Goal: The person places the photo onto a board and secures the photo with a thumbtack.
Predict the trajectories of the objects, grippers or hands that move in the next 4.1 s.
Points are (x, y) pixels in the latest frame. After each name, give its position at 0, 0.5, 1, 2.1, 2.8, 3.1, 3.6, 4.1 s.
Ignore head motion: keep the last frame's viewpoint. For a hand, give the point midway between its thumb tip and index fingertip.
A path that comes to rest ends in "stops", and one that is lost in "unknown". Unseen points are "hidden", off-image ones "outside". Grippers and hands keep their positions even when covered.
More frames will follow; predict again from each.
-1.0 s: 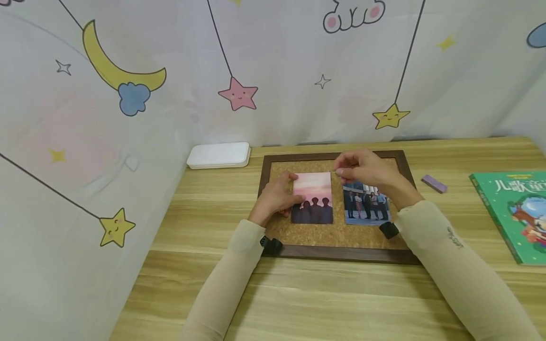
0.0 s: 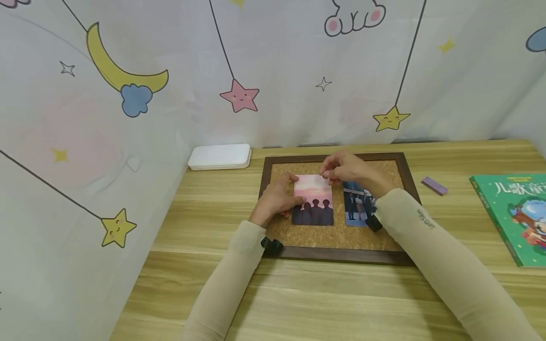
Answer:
small thumbtack: (322, 175) (315, 178) (311, 181) stops

